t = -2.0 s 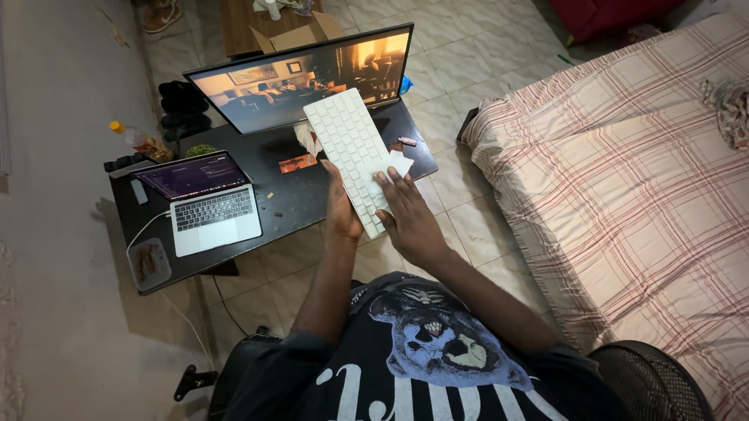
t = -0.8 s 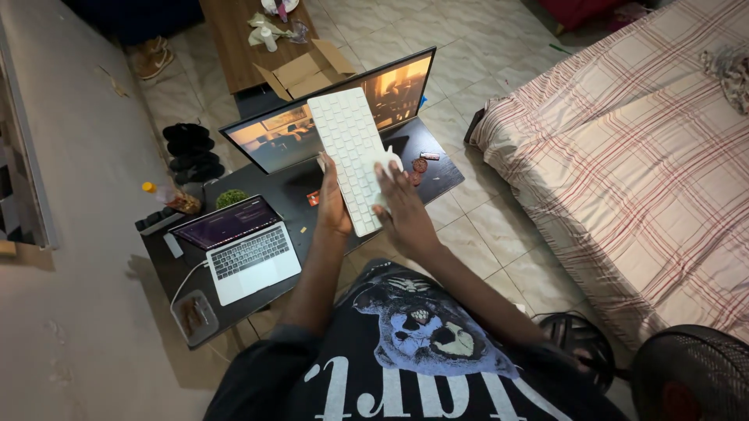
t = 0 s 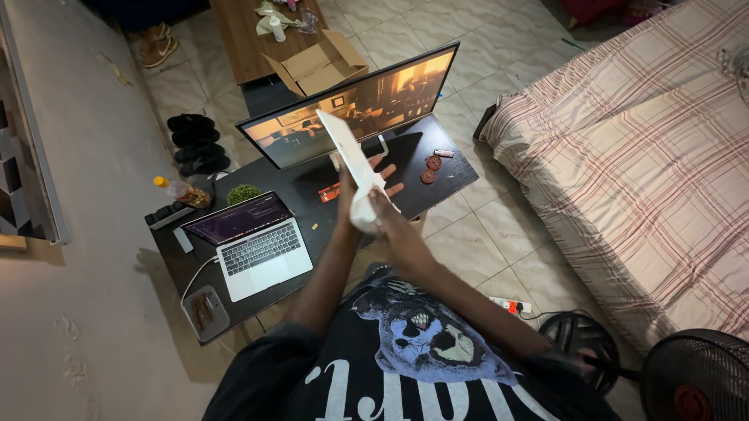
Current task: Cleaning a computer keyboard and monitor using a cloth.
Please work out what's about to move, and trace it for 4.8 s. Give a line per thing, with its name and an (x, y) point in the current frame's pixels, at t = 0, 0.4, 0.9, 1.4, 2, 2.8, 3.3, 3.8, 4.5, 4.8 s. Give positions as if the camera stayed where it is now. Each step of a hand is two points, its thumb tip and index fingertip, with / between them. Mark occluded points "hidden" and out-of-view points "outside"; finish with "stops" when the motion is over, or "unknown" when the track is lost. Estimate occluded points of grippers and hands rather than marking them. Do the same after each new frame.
white wireless keyboard: (353, 167) (371, 165) (394, 179) (395, 194) (392, 199) (404, 204) (420, 209) (452, 215) (487, 225) (476, 224)
white cleaning wipe: (366, 206) (353, 208) (380, 170) (389, 156) (392, 160) (412, 153) (421, 158) (462, 164) (453, 218) (461, 220)
left hand: (341, 163)/(375, 157) (336, 159)/(384, 143) (375, 173)/(404, 160) (389, 187)/(406, 168) (383, 184)/(397, 169) (388, 196)/(403, 183) (405, 206)/(417, 184) (443, 207)/(456, 185) (430, 203)/(453, 168) (420, 206)/(446, 173)
right hand: (373, 225)/(376, 191) (349, 237)/(358, 185) (371, 192)/(384, 153) (382, 189)/(398, 150) (377, 196)/(396, 160) (399, 170)/(414, 136) (404, 189)/(417, 149) (441, 198)/(460, 152) (449, 250)/(450, 202) (458, 251)/(461, 207)

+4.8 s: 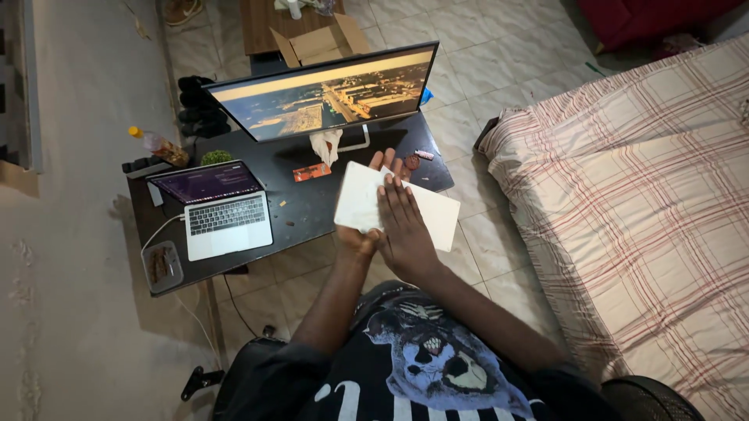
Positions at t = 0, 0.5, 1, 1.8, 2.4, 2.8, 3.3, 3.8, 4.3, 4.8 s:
white wireless keyboard: (397, 208) (394, 200) (394, 199) (399, 198) (393, 194) (389, 194) (375, 193) (357, 183) (331, 175) (312, 169)
white cleaning wipe: (379, 199) (361, 219) (355, 211) (362, 226) (350, 230) (369, 233) (350, 239) (372, 216) (326, 208) (306, 195)
left hand: (344, 178)/(378, 152) (362, 177)/(383, 155) (367, 180)/(382, 156) (361, 179)/(413, 177) (365, 179)/(408, 170) (360, 187)/(399, 175) (337, 191)/(380, 167) (323, 184)/(366, 164) (300, 172)/(336, 156) (277, 164)/(313, 151)
right hand: (371, 228)/(382, 187) (359, 238)/(366, 194) (348, 243)/(368, 192) (356, 265)/(358, 211) (346, 258)/(344, 211) (373, 249)/(376, 208) (342, 257)/(345, 216) (340, 243)/(355, 198) (293, 231)/(319, 186) (267, 219)/(294, 175)

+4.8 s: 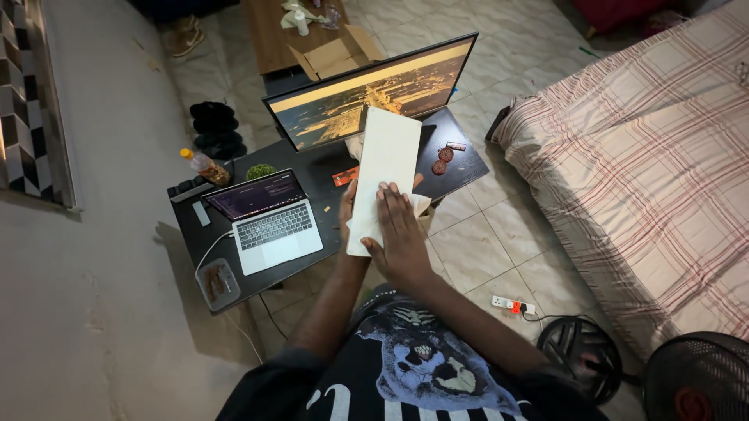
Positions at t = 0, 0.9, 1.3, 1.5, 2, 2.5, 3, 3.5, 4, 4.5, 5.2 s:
white wireless keyboard: (384, 184) (381, 195) (392, 201) (404, 205) (427, 205) (439, 207) (451, 205) (488, 216) (498, 211) (517, 215) (508, 220)
white cleaning wipe: (396, 210) (399, 200) (404, 227) (397, 211) (420, 254) (443, 245) (467, 228) (505, 210) (505, 240) (518, 215) (516, 235)
left hand: (350, 184)/(382, 166) (348, 191)/(369, 179) (360, 197)/(384, 187) (369, 208)/(388, 195) (385, 205)/(430, 188) (409, 217)/(440, 208) (410, 221)/(446, 209) (440, 194)/(484, 174) (455, 188)/(500, 158) (468, 181)/(516, 160) (473, 184)/(509, 170)
right hand: (359, 240)/(381, 192) (358, 225)/(376, 181) (369, 247)/(374, 208) (390, 223)/(399, 184) (417, 271)/(398, 256) (452, 254)/(449, 244) (471, 243)/(464, 225) (496, 229)/(502, 195) (499, 270)/(498, 223) (518, 226)/(513, 189) (522, 217)/(518, 203)

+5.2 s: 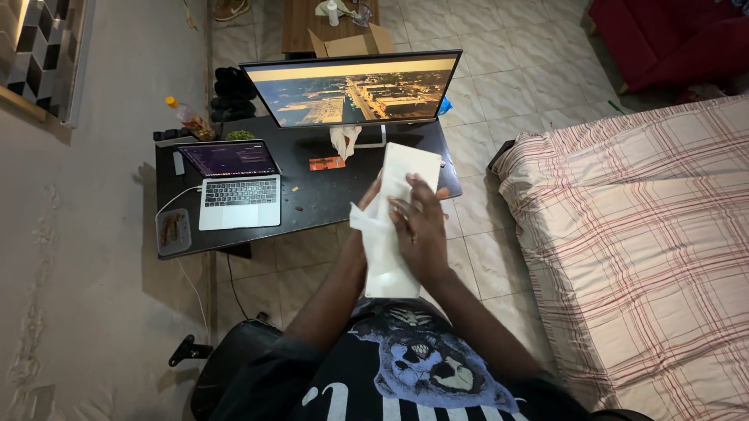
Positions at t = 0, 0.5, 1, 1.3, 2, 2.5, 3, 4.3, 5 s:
white wireless keyboard: (401, 221) (394, 223) (387, 209) (377, 202) (340, 186) (341, 187) (304, 177) (317, 187) (313, 181)
white cleaning wipe: (382, 229) (379, 234) (358, 236) (340, 249) (313, 215) (285, 211) (263, 225) (277, 190) (271, 177)
left hand: (377, 177)/(415, 173) (381, 178)/(419, 177) (365, 158)/(411, 156) (350, 153)/(399, 147) (311, 138)/(356, 132) (322, 159)/(350, 147) (277, 131)/(321, 125) (291, 140)/(340, 144) (292, 153)/(321, 139)
right hand: (394, 214)/(391, 198) (385, 241)/(379, 220) (357, 243)/(376, 199) (339, 264)/(354, 215) (313, 226)/(334, 182) (284, 222)/(304, 178) (267, 241)/(282, 196) (268, 203)/(283, 166) (270, 181)/(306, 143)

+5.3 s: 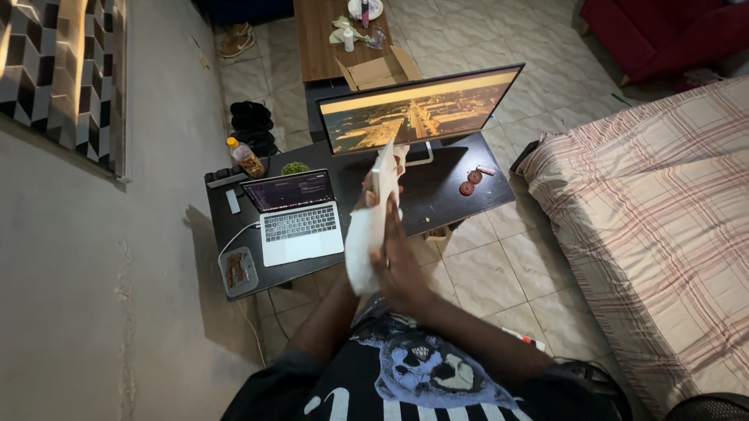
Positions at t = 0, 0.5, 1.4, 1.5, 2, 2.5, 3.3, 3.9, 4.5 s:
white wireless keyboard: (385, 214) (402, 220) (423, 215) (435, 220) (473, 214) (493, 222) (508, 230) (485, 234) (458, 237)
white cleaning wipe: (367, 240) (389, 227) (421, 223) (440, 211) (471, 212) (482, 212) (479, 247) (498, 182) (474, 205)
left hand: (373, 193)/(389, 163) (398, 200)/(391, 172) (434, 207)/(425, 175) (450, 206)/(437, 175) (489, 209)/(480, 177) (484, 205)/(472, 169) (444, 200)/(512, 183) (459, 202)/(486, 192) (430, 193)/(464, 190)
right hand: (374, 251)/(394, 199) (397, 235)/(405, 201) (428, 223)/(415, 220) (444, 208)/(432, 203) (478, 207)/(462, 197) (472, 246)/(482, 205) (479, 267)/(486, 218) (495, 195)/(513, 161) (477, 204)/(473, 186)

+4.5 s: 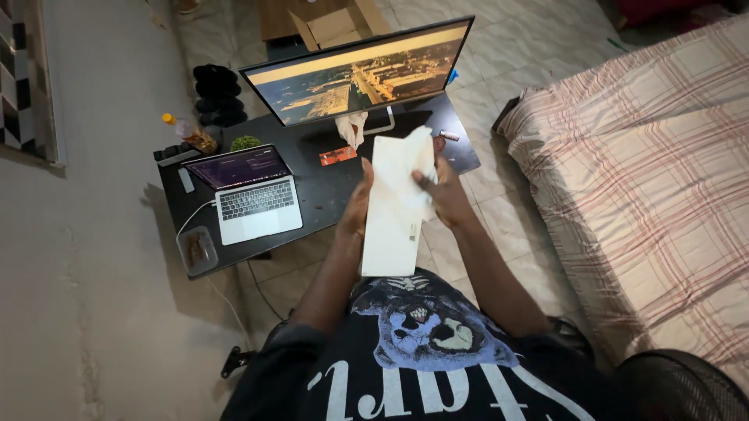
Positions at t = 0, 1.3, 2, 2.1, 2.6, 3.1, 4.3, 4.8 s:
white wireless keyboard: (394, 207) (320, 171) (309, 157) (306, 155) (287, 150) (260, 134) stops
white cleaning wipe: (412, 173) (338, 165) (297, 180) (283, 211) (277, 212) (253, 203) (247, 189) (244, 197)
left hand: (362, 161)/(403, 158) (285, 137)/(319, 127) (257, 126)/(318, 110) (250, 124)/(311, 105) (228, 120)/(292, 95) (183, 110)/(264, 83) (184, 127)/(257, 95) (178, 128)/(248, 97)
right hand: (412, 173)/(415, 153) (340, 167)/(340, 162) (304, 181)/(318, 138) (285, 219)/(299, 169) (275, 209)/(290, 160) (242, 218)/(253, 162) (238, 176)/(244, 116) (231, 203)/(236, 146)

